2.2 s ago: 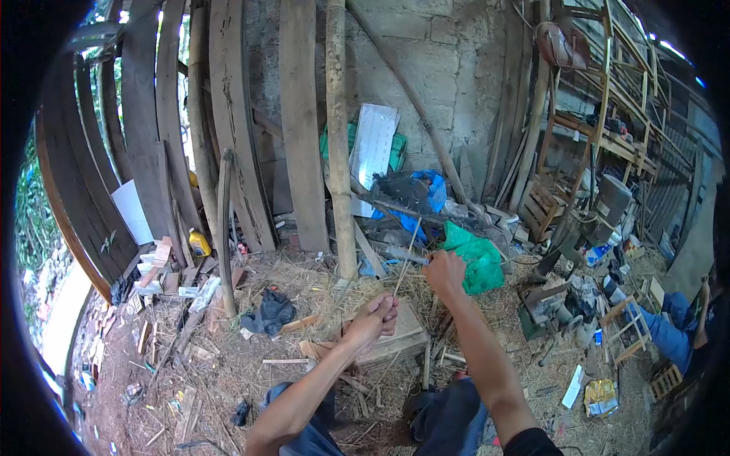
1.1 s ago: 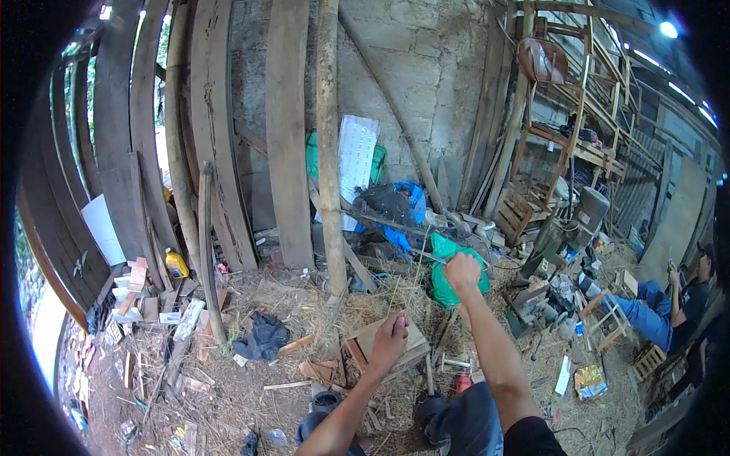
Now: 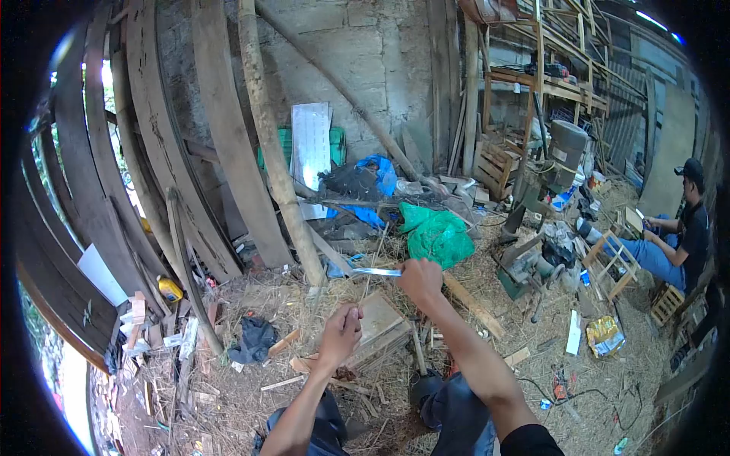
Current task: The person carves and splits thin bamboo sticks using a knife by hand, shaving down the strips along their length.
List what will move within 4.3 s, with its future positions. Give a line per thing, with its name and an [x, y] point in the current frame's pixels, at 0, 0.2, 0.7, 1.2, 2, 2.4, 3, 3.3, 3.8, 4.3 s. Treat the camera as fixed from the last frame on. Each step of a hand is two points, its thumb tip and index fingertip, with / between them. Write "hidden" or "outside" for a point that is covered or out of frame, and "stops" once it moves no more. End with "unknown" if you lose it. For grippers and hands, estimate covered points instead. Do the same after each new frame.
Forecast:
small knife with dark handle: [388, 272] [408, 256] [393, 272] [373, 296] [403, 261] [406, 267] [421, 256] [421, 255] [383, 260] [383, 267]
thin bamboo stick: [365, 290] [370, 290] [356, 295] [354, 292] [364, 293] [369, 298] [346, 307] [338, 308] [343, 335] [333, 304]
left hand: [355, 311]/[361, 319] [361, 317]/[367, 324] [356, 316]/[362, 325] [350, 317]/[351, 319] [347, 316]/[348, 317] [348, 321]/[347, 320] [332, 325]/[333, 326] [328, 318]/[329, 320] [352, 314]/[359, 318] [325, 306]/[337, 308]
right hand: [402, 271]/[405, 270] [428, 261]/[431, 267] [400, 274]/[405, 277] [382, 299]/[392, 303] [420, 266]/[423, 269] [417, 268]/[422, 273] [432, 267]/[434, 271] [410, 261]/[408, 270] [364, 280]/[361, 284] [388, 262]/[367, 269]

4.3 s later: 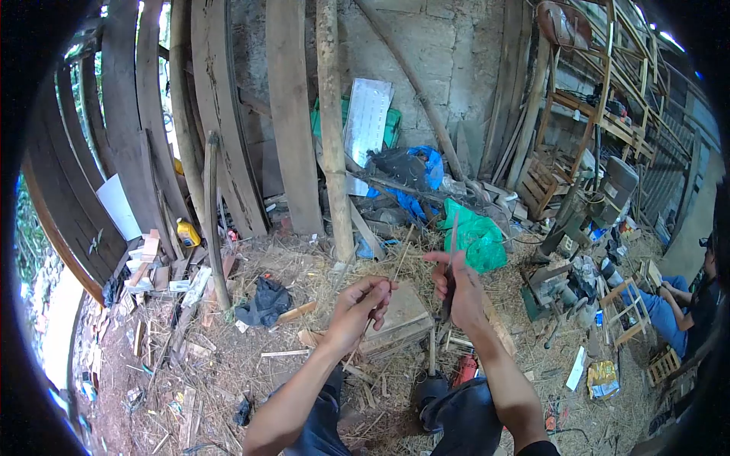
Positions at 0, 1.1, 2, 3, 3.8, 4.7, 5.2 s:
small knife with dark handle: [452, 255] [474, 266] [398, 279] [426, 255] [464, 240] [408, 284] [390, 289]
thin bamboo stick: [391, 284] [422, 282] [398, 264] [399, 274] [399, 279] [389, 285] [390, 281]
left hand: [384, 285]/[394, 289] [406, 301]/[409, 300] [387, 285]/[389, 284] [387, 291]/[393, 290] [389, 297]/[392, 296] [382, 296]/[380, 295] [382, 295]/[380, 293]
right hand: [460, 252]/[432, 255] [440, 259]/[439, 269] [406, 286]/[408, 282] [426, 272]/[426, 269] [461, 246]/[462, 254] [411, 289]/[415, 286] [395, 296]/[400, 295]

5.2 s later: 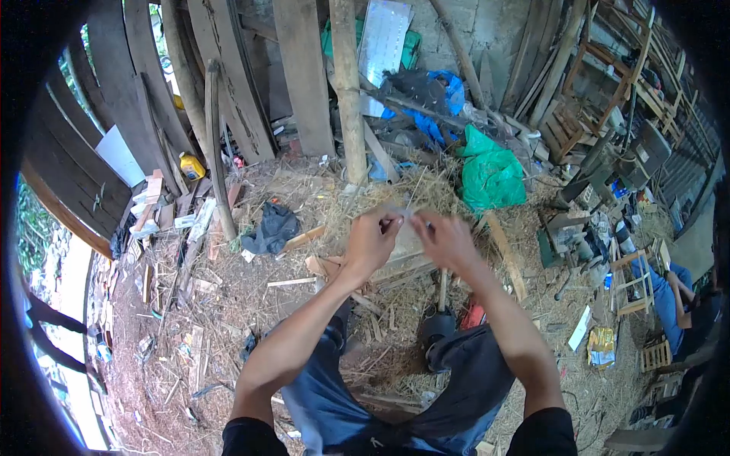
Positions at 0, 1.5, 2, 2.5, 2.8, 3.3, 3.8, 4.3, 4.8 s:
small knife with dark handle: [407, 214] [430, 190] [441, 193] [464, 191] [426, 199] [439, 201] [444, 197] [418, 207] [439, 206]
right hand: [413, 223]/[418, 222] [441, 200]/[442, 206] [448, 199]/[450, 202] [469, 194]/[470, 200] [433, 202]/[437, 211] [444, 201]/[448, 210] [443, 201]/[447, 211] [425, 208]/[429, 209] [441, 206]/[442, 211]

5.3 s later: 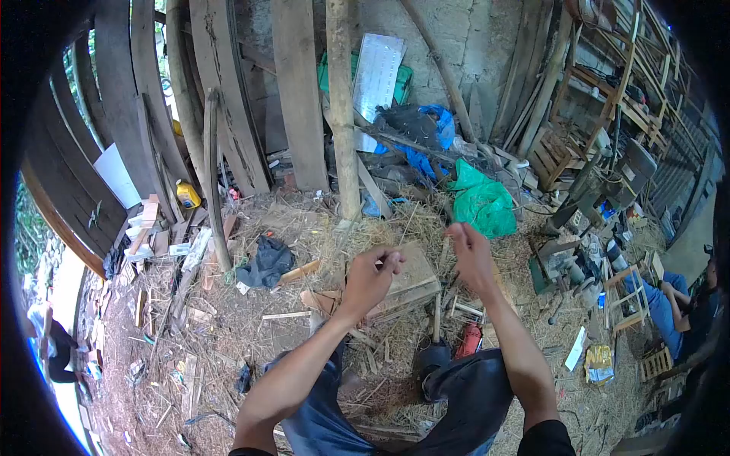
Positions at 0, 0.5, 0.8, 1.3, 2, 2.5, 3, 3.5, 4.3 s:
small knife with dark handle: [453, 223] [409, 248] [470, 214] [435, 234] [436, 222] [411, 243] [420, 236] [421, 242] [436, 233]
thin bamboo stick: [403, 237] [406, 234] [403, 246] [403, 237] [400, 240] [402, 236] [399, 243] [401, 242] [375, 293]
right hand: [453, 232]/[454, 236] [417, 256]/[419, 252] [466, 216]/[466, 220] [435, 238]/[435, 234] [445, 230]/[437, 247] [428, 258]/[419, 266] [430, 249]/[425, 257] [427, 254]/[425, 272] [438, 239]/[427, 240]

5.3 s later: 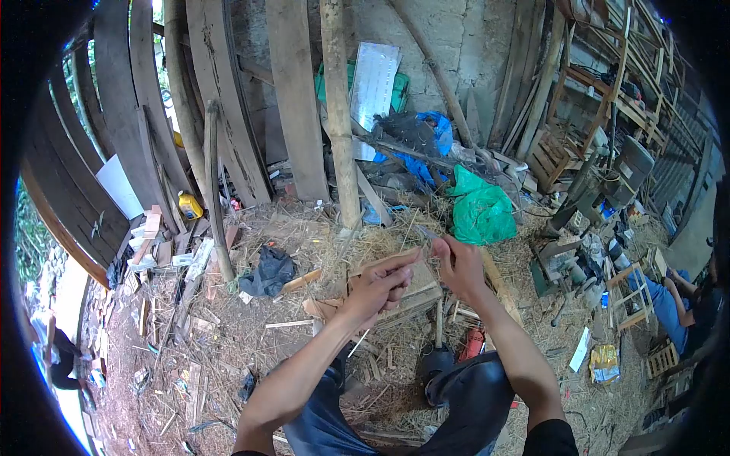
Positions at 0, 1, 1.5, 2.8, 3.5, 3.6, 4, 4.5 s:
small knife with dark handle: [432, 237] [422, 247] [420, 251] [436, 235] [468, 225] [430, 249] [468, 223] [420, 247]
right hand: [434, 251]/[436, 252] [431, 254]/[434, 258] [430, 254]/[435, 260] [441, 243]/[445, 246] [463, 233]/[461, 245] [437, 248]/[439, 258] [465, 229]/[463, 237] [429, 250]/[436, 254]

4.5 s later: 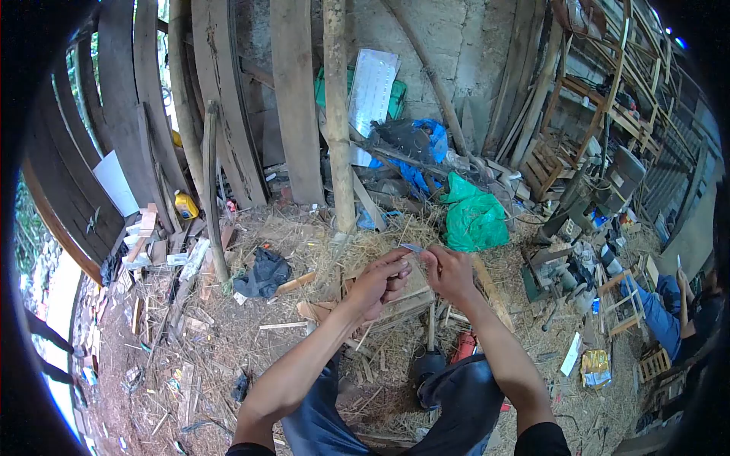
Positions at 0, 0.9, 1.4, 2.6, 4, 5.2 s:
small knife with dark handle: [416, 250] [455, 229] [441, 236] [431, 250] [411, 258] [444, 248]
thin bamboo stick: [386, 298] [386, 301] [394, 255] [389, 249] [391, 249] [385, 247]
left hand: [405, 264]/[415, 247] [412, 275]/[422, 258] [407, 269]/[413, 265] [399, 267]/[399, 265] [402, 265]/[404, 260] [390, 267]/[394, 267]
right hand: [425, 252]/[431, 257] [452, 236]/[451, 244] [446, 236]/[446, 241] [430, 257]/[429, 261] [417, 256]/[418, 261] [446, 251]/[445, 254]

